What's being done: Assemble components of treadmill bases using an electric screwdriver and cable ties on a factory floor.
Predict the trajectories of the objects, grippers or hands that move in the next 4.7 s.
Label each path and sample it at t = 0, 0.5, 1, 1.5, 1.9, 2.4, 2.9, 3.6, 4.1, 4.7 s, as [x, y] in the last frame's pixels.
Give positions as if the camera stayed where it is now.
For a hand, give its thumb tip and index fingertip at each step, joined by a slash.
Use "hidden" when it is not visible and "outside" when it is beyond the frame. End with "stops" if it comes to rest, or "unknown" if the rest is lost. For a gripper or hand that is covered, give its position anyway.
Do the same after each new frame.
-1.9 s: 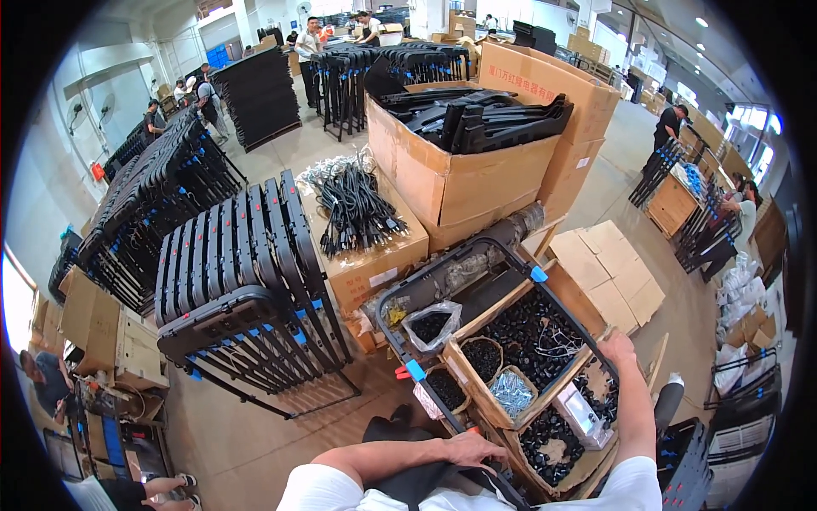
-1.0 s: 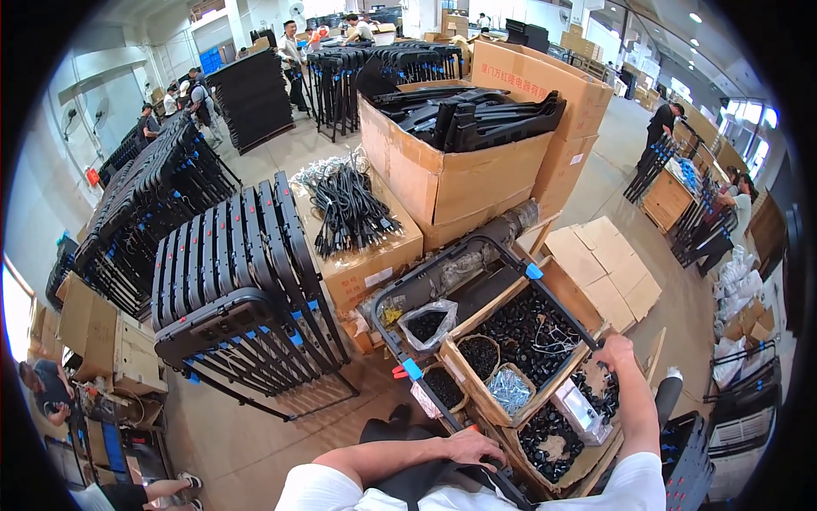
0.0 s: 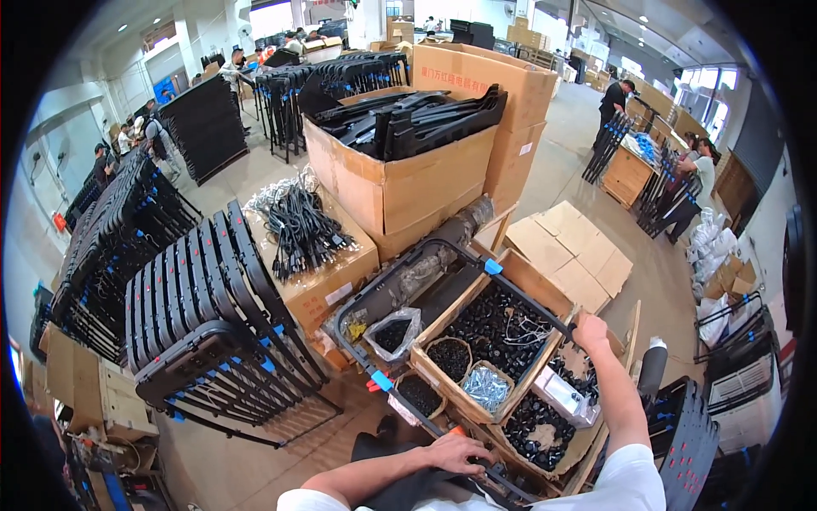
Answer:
black tubular treadmill base frame with blue tape: [483, 368] [478, 363] [480, 365] [491, 363] [495, 363] [507, 367] [509, 362] [503, 381] [508, 392] [501, 380]
black power cord with exposed wire ends: hidden hidden hidden hidden hidden [296, 227] [296, 155] [425, 374] [428, 380] [430, 377]
left hand: [482, 472]/[490, 461] [481, 469]/[491, 458] [483, 467]/[496, 455] [482, 464]/[500, 454] [304, 211]/[299, 210] [304, 214]/[306, 217] [306, 161]/[306, 161] [406, 390]/[399, 382] [409, 395]/[399, 386] [414, 391]/[404, 386]
right hand: [581, 326]/[582, 323] [577, 333]/[579, 323] [567, 325]/[573, 317] [545, 359]/[554, 343] [484, 470]/[495, 460] [492, 488]/[511, 489] [501, 486]/[513, 482] [492, 486]/[496, 483] [485, 476]/[494, 472] [503, 490]/[512, 479]

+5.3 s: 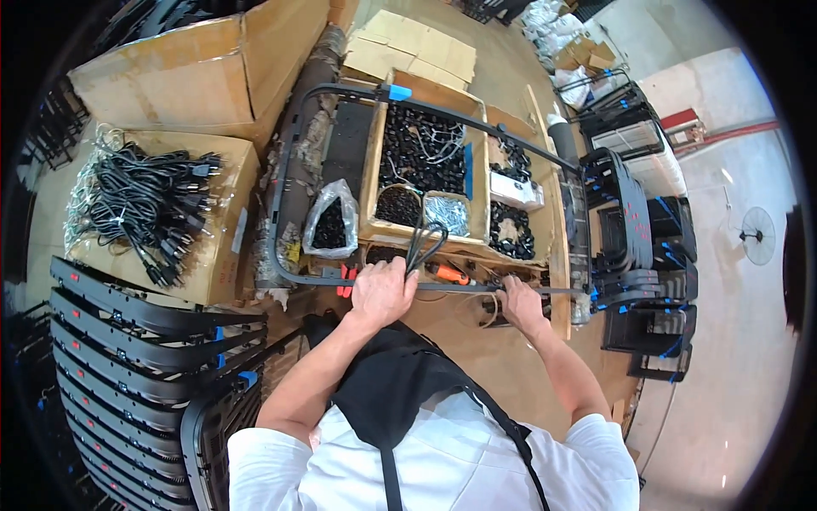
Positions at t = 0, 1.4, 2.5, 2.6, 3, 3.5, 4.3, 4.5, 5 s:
black power cord with exposed wire ends: [423, 248] [457, 284] [507, 291] [529, 283] [516, 328] [484, 342] [448, 329] [453, 341] [440, 339]
left hand: [415, 275]/[399, 275] [438, 305]/[438, 327] [413, 340]/[396, 319] [403, 342]/[384, 319] [474, 337]/[459, 292] [448, 332]/[455, 314] [446, 340]/[440, 340] [448, 343]/[450, 337] [431, 344]/[425, 341]
right hand: [497, 294]/[505, 285] [518, 178]/[514, 182] [540, 216]/[526, 213] [540, 248]/[523, 251] [525, 332]/[506, 340] [488, 347]/[473, 346] [455, 330]/[443, 325] [455, 336]/[446, 327] [452, 341]/[446, 338]

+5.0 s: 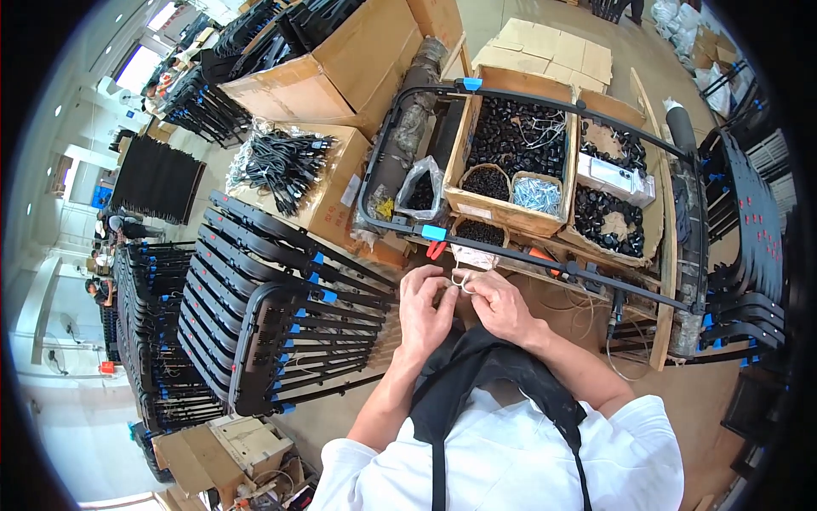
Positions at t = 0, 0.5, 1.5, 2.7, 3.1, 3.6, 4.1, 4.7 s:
black power cord with exposed wire ends: [461, 286] [463, 294] [435, 290] [406, 251] [405, 252] [397, 257] [399, 262] [395, 254]
left hand: [451, 289]/[444, 283] [459, 289]/[461, 294] [414, 273]/[419, 274] [400, 236]/[403, 247] [398, 239]/[402, 243] [392, 242]/[398, 249] [393, 248]/[397, 252] [382, 269]/[385, 272]
right hand: [475, 293]/[468, 288] [475, 307]/[479, 305] [435, 301]/[446, 310] [404, 260]/[409, 271] [405, 262]/[408, 272] [393, 268]/[396, 278] [398, 269]/[399, 282] [396, 251]/[390, 268]

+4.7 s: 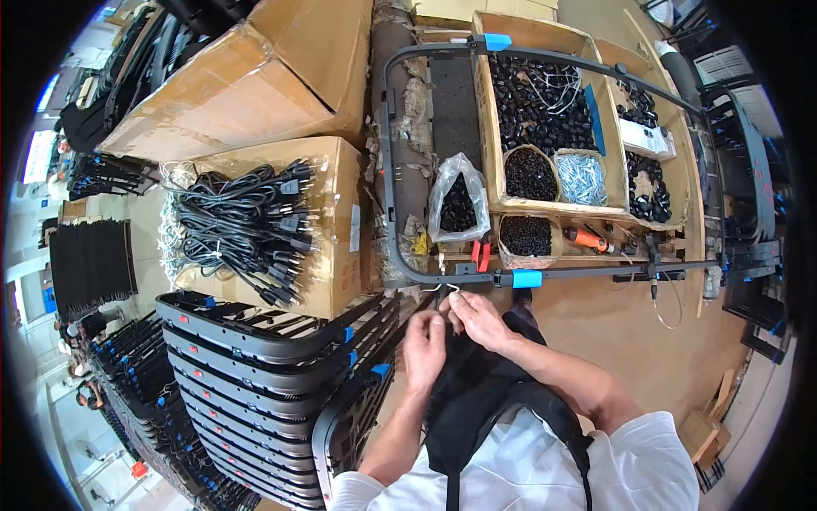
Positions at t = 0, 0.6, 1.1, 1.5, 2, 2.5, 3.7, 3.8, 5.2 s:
black power cord with exposed wire ends: [446, 294] [451, 312] [447, 305] [445, 308] [437, 299] [436, 296] [435, 241] [432, 243] [434, 248]
left hand: [438, 319]/[436, 316] [450, 324]/[456, 330] [448, 327]/[455, 323] [451, 326]/[455, 319] [437, 330]/[444, 325] [435, 327]/[444, 324] [442, 282]/[446, 281] stops
right hand: [451, 295]/[446, 313] [467, 257]/[472, 244] [447, 234]/[450, 244] [437, 255]/[437, 259] [433, 217]/[434, 227] [422, 209]/[427, 221] [419, 207]/[434, 220] [414, 201]/[425, 213] [463, 201]/[464, 199]

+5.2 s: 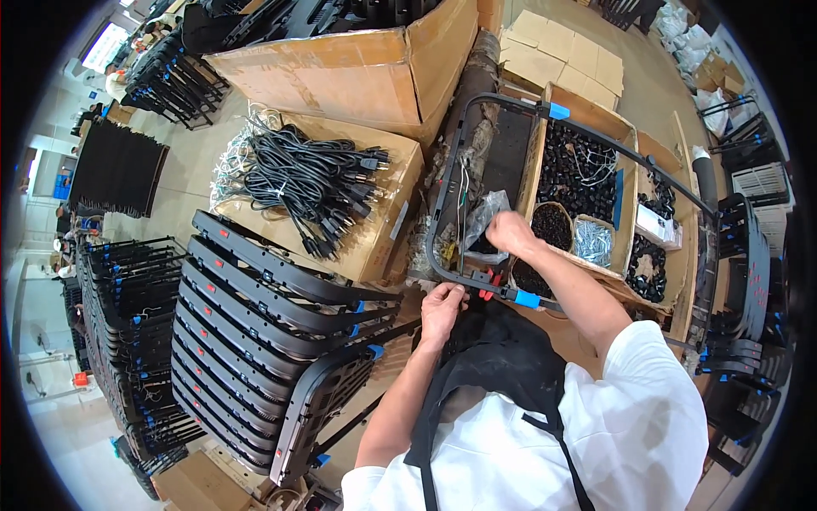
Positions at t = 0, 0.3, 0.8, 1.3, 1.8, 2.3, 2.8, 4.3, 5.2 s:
black power cord with exposed wire ends: [460, 259] [463, 256] [461, 255] [463, 255] [463, 248] [464, 249] [464, 257] [446, 288] [445, 290]
small black plastic cord clip: hidden hidden hidden [488, 231] [470, 280] [452, 296] [464, 300] [443, 286] [446, 291]
left hand: [460, 287]/[464, 291] [463, 287]/[468, 292] [461, 286]/[466, 292] [463, 283]/[466, 288] [462, 282]/[465, 286] [460, 282]/[465, 281] [460, 278]/[463, 281] [446, 297]/[452, 292] [450, 297]/[454, 298]
right hand: [494, 231]/[495, 230] [479, 238]/[483, 240] [482, 246]/[485, 246] [494, 234]/[493, 234] [475, 286]/[474, 283] [456, 301]/[458, 297] [467, 311]/[463, 306] [458, 293]/[445, 284] [453, 298]/[448, 291]

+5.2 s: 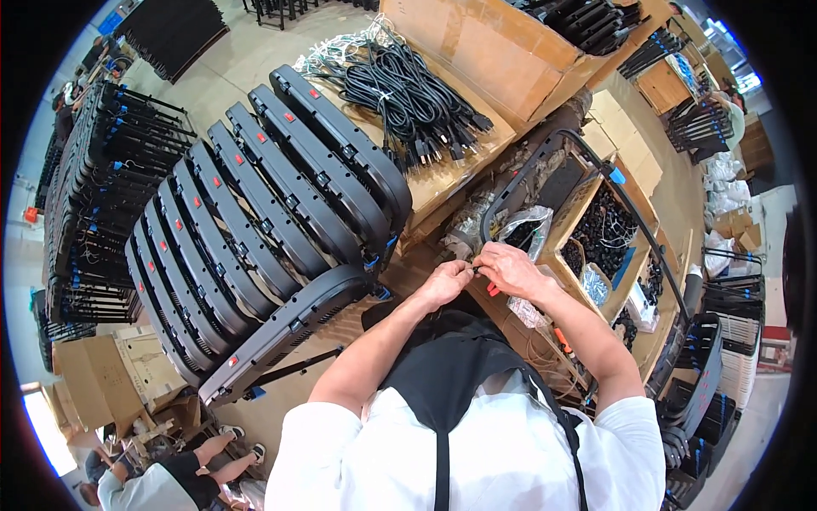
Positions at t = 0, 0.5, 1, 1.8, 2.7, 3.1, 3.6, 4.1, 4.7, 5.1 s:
black tubular treadmill base frame with blue tape: [590, 255] [590, 255] [590, 255] [590, 255] [590, 255] [590, 255] [590, 255] [595, 266] stops
red-handled pliers: [493, 289] [493, 289] [493, 289] [483, 307] [476, 295] [474, 301] [475, 299] [476, 298] stops
left hand: [472, 274]/[471, 278] [472, 274]/[472, 278] [467, 274]/[468, 281] [475, 269]/[476, 276] [478, 267]/[478, 274] [467, 263]/[470, 266] [466, 265]/[470, 269] [512, 243]/[495, 234] [521, 237]/[503, 235] [523, 236]/[506, 236]
right hand: [484, 273]/[481, 265] [485, 276]/[483, 267] [483, 309]/[499, 299] [469, 317]/[466, 327] [471, 319]/[491, 292] [465, 333]/[496, 290] [464, 326]/[497, 287] [462, 318]/[494, 284] [441, 297]/[490, 280] [455, 304]/[495, 282]

